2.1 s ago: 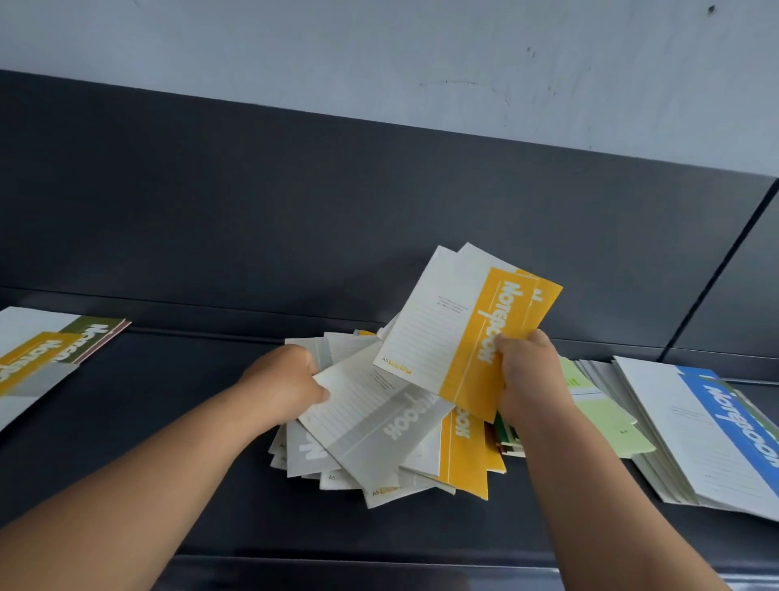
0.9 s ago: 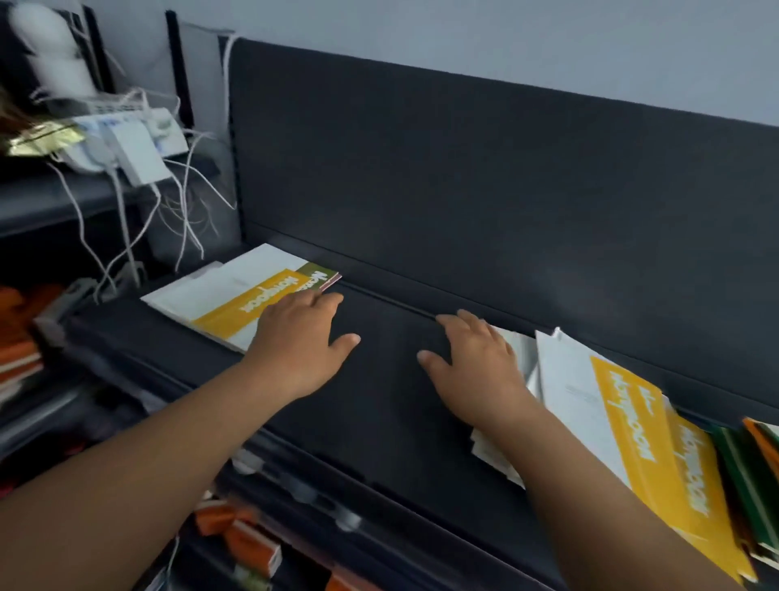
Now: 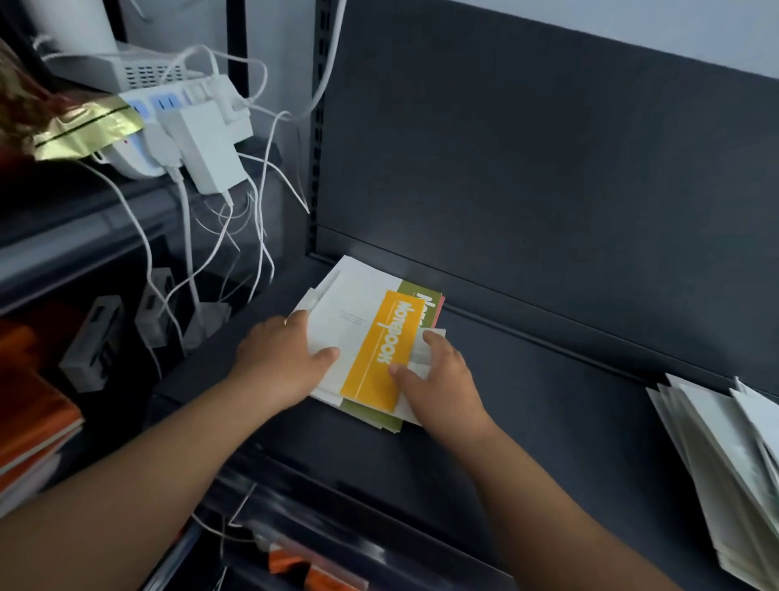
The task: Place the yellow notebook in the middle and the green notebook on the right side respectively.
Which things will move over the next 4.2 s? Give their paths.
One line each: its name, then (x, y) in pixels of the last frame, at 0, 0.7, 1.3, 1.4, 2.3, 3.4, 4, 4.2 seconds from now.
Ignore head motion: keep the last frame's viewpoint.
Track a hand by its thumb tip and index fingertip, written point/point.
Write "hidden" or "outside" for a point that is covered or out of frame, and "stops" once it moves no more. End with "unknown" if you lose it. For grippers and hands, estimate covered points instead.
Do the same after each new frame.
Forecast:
yellow notebook: (363, 341) (370, 341) (458, 327) (493, 337) outside outside stops
gray notebook: (420, 353) (436, 356) (552, 355) (595, 369) (681, 427) (749, 420) outside outside
olive green notebook: (383, 289) (401, 283) (506, 246) (545, 251) (726, 351) (739, 356) (728, 408) (776, 432)
red notebook: (439, 310) (461, 301) hidden hidden hidden (733, 353) (699, 358) (766, 377)
left hand: (335, 345)/(309, 322) (332, 351)/(297, 291) (397, 325)/(418, 315) (436, 334)/(463, 324) (692, 457)/(716, 431) (705, 429)/(717, 418) (683, 440)/(695, 415) (739, 473)/(743, 439)
right hand: (391, 358)/(424, 326) (397, 363)/(419, 346) (514, 380)/(535, 347) (560, 394)/(582, 361) outside outside outside outside

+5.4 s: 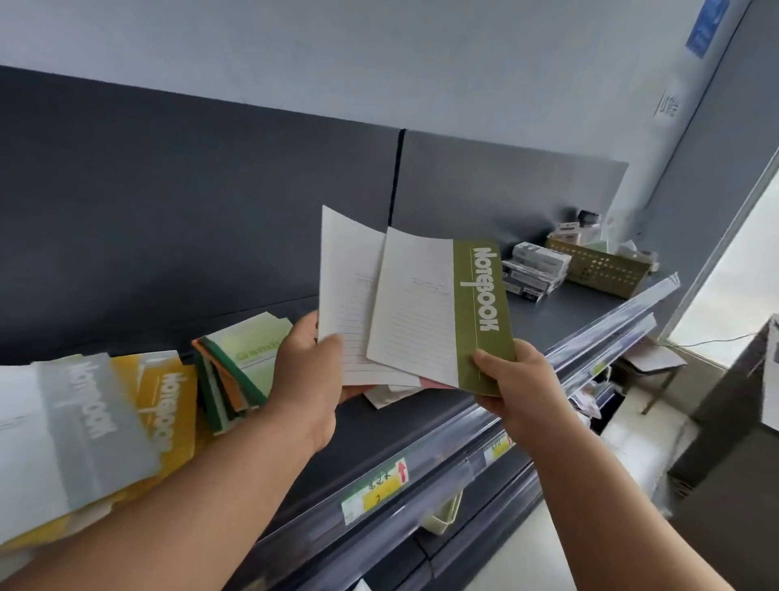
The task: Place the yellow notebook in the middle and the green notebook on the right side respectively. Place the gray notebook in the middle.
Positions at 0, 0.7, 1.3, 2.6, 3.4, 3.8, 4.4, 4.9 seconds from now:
olive green notebook: (441, 311) (439, 310) (423, 328) stops
red notebook: (351, 299) (406, 337) (395, 358) stops
left hand: (337, 336)/(354, 306) (397, 352)/(375, 327) (413, 337)/(371, 302) unknown
right hand: (473, 350)/(481, 339) (481, 318)/(480, 316) (436, 327)/(431, 296) unknown

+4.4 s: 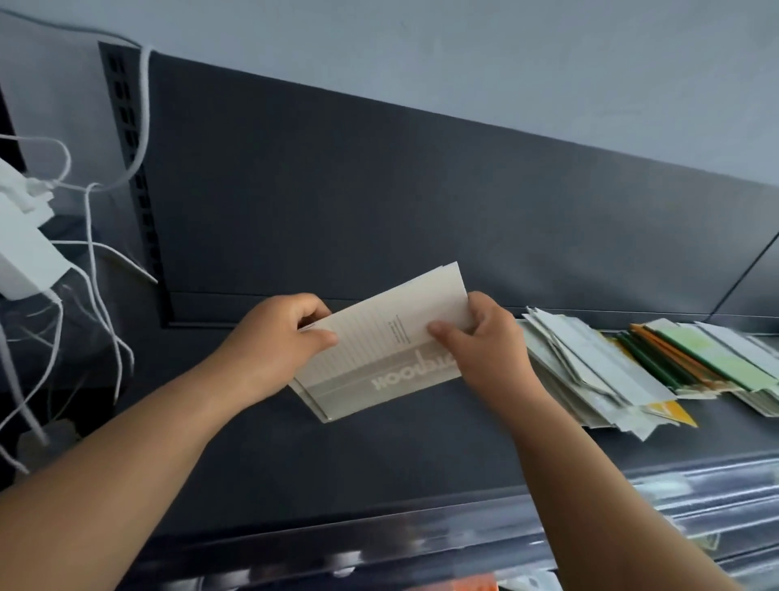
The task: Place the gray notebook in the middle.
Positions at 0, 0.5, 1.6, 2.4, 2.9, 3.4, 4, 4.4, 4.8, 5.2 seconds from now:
gray notebook: (383, 341) (533, 361) outside (657, 379) (652, 383) (652, 383) (652, 383) (652, 383) (658, 434) (637, 438)
gray notebook: hidden hidden (643, 320) (577, 271) (576, 282) (591, 300) (609, 367) (594, 367) (589, 371) (564, 364)
yellow notebook: hidden hidden hidden (572, 216) (562, 226) (580, 233) (605, 417) (609, 427) (603, 432) (584, 436)
gray-topped stack of notebooks: hidden hidden hidden hidden hidden hidden (622, 381) (616, 379) (607, 381) (579, 371)
left hand: (339, 331)/(341, 333) (435, 369)/(464, 363) (597, 340)/(600, 321) (546, 306)/(542, 283) (551, 315)/(541, 293) (557, 301)/(551, 282) (592, 347)/(576, 346) (588, 356)/(526, 311) (575, 368)/(558, 333) (554, 365)/(531, 309)
right hand: (433, 322)/(454, 330) (586, 341)/(596, 348) outside (665, 327)/(653, 320) (623, 270)/(603, 282) (620, 292)/(606, 300) (623, 350)/(616, 340) (607, 358)/(610, 324) (595, 359)/(599, 314) (578, 351)/(562, 335)

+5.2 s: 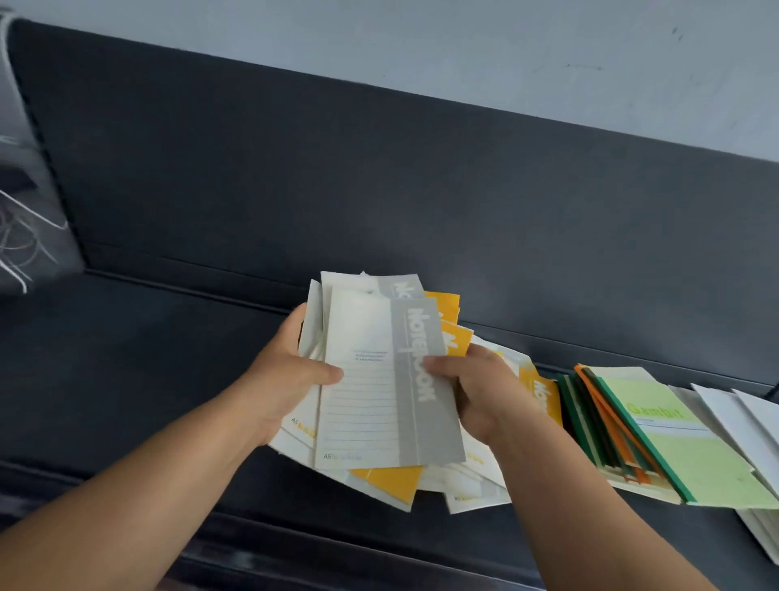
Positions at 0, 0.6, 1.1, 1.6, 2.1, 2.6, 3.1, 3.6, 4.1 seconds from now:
gray notebook: (383, 380) (255, 308) (262, 311) (297, 302) (291, 282) (285, 300) (292, 296) (255, 307) (274, 306)
gray-topped stack of notebooks: (380, 390) (265, 311) (261, 311) (279, 312) (264, 292) (262, 312) (270, 307) (236, 316) (254, 312)
gray notebook: hidden hidden hidden (156, 292) (124, 340) (142, 358) (142, 314) (120, 259) (203, 222)
left hand: (344, 373)/(337, 300) (204, 314)/(229, 296) (201, 307)/(217, 299) (108, 282)/(128, 263) (146, 261)/(180, 259) (169, 297)/(175, 261) (101, 281)/(100, 270) (187, 183)/(190, 183) (130, 153)/(151, 158)
right hand: (418, 370)/(423, 349) (306, 321)/(321, 296) (293, 320)/(319, 299) (313, 312)/(325, 301) (306, 296)/(307, 273) (300, 308)/(308, 287) (304, 311)/(311, 288) (275, 325)/(276, 294) (290, 325)/(291, 301)

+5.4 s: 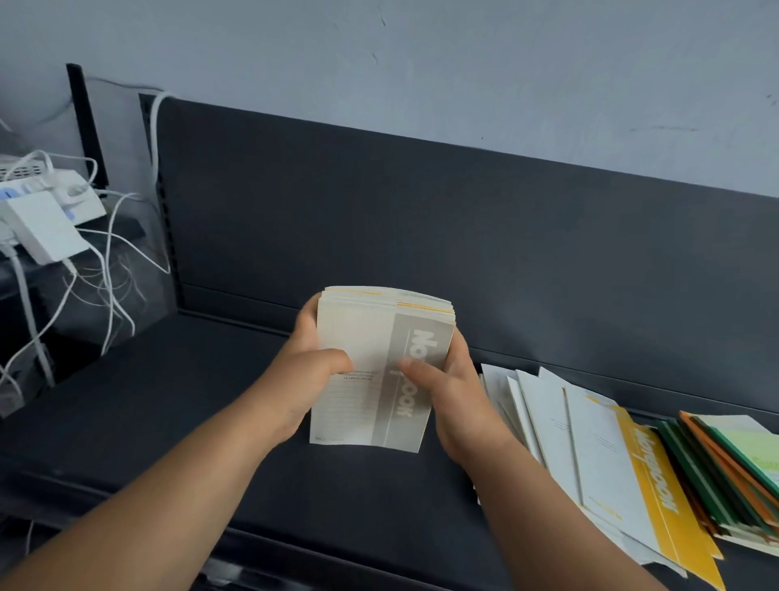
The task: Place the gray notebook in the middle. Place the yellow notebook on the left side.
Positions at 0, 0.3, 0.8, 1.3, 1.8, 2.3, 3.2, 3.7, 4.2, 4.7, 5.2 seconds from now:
gray notebook: (380, 378) (386, 363) (390, 372) (395, 370) (381, 389) (375, 393) (384, 389) stops
gray-topped stack of notebooks: (382, 368) (387, 357) (391, 362) (396, 364) (381, 390) (374, 395) (385, 393) stops
yellow-topped stack of notebooks: (602, 469) (602, 469) (602, 469) (602, 469) (602, 469) (602, 469) (602, 469) (593, 465) (601, 468) (618, 469) (544, 408)
left hand: (356, 364)/(348, 294) (349, 336)/(348, 301) (355, 325)/(357, 263) (343, 359)/(353, 309) (347, 355)/(353, 349) (346, 357)/(341, 346) (441, 343)/(423, 308) (560, 420)/(522, 392) (586, 459)/(529, 401) (587, 432)/(564, 422) (495, 401)/(498, 367)
right hand: (399, 367)/(412, 317) (417, 345)/(417, 323) (431, 332)/(442, 291) (428, 381)/(426, 355) (416, 375)/(421, 370) (413, 377)/(420, 374) (471, 359)/(488, 335) (600, 450)/(624, 428) (611, 459)/(623, 422) (598, 463)/(610, 418) (586, 399)/(618, 365)

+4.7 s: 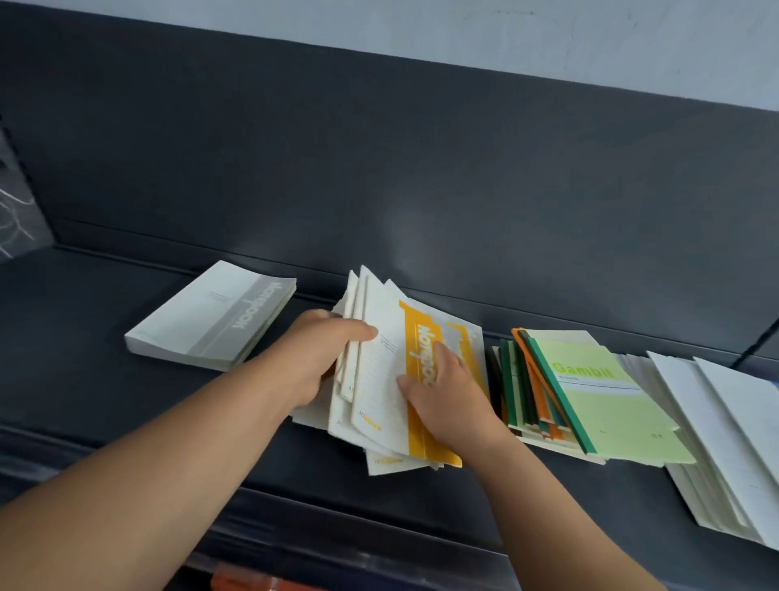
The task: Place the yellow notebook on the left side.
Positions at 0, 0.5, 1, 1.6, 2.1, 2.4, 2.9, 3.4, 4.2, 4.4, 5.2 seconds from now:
yellow-topped stack of notebooks: (404, 372) (302, 305) (190, 291) (164, 316) (150, 311) (140, 312) (91, 309) (111, 311) (158, 306) (160, 304) (188, 243)
left hand: (375, 337)/(365, 330) (250, 299)/(264, 267) (113, 310)/(124, 264) (102, 330)/(124, 291) (104, 298)/(88, 235) (99, 289)/(88, 231) (65, 265)/(68, 195) (59, 207)/(83, 188) (81, 319)/(122, 262) (81, 318)/(123, 260) (134, 222)/(148, 231)
right hand: (399, 370)/(437, 332) (351, 298)/(423, 273) (227, 307)/(270, 283) (151, 326)/(225, 285) (177, 300)/(234, 260) (167, 290)/(180, 257) (118, 268)/(149, 215) (170, 211)/(167, 225) (172, 326)/(186, 281) (176, 323)/(198, 277) (229, 254)/(236, 253)

